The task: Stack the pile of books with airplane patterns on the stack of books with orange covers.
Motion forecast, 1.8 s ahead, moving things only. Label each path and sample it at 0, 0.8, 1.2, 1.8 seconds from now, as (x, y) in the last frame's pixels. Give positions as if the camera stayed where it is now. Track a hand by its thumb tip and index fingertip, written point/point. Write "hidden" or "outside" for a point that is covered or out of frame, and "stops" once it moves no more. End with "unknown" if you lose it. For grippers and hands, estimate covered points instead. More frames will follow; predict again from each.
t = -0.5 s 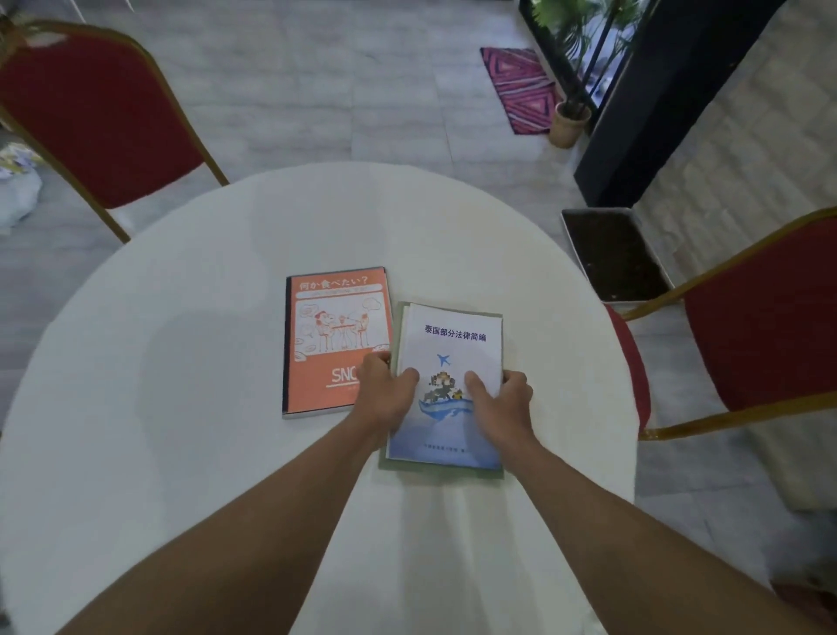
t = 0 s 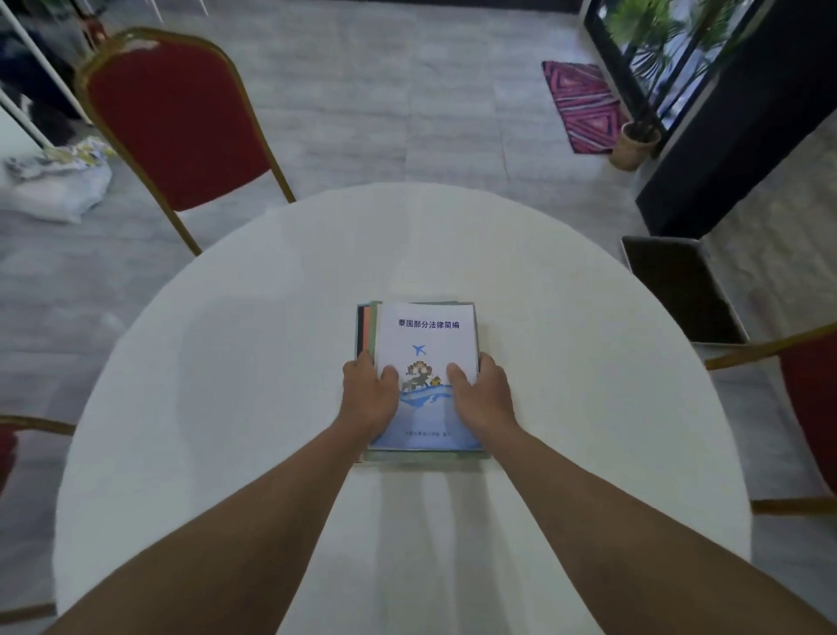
left hand: (386, 366)/(380, 365) (380, 366)/(369, 350) (382, 374)/(380, 367) (379, 373)/(376, 358)

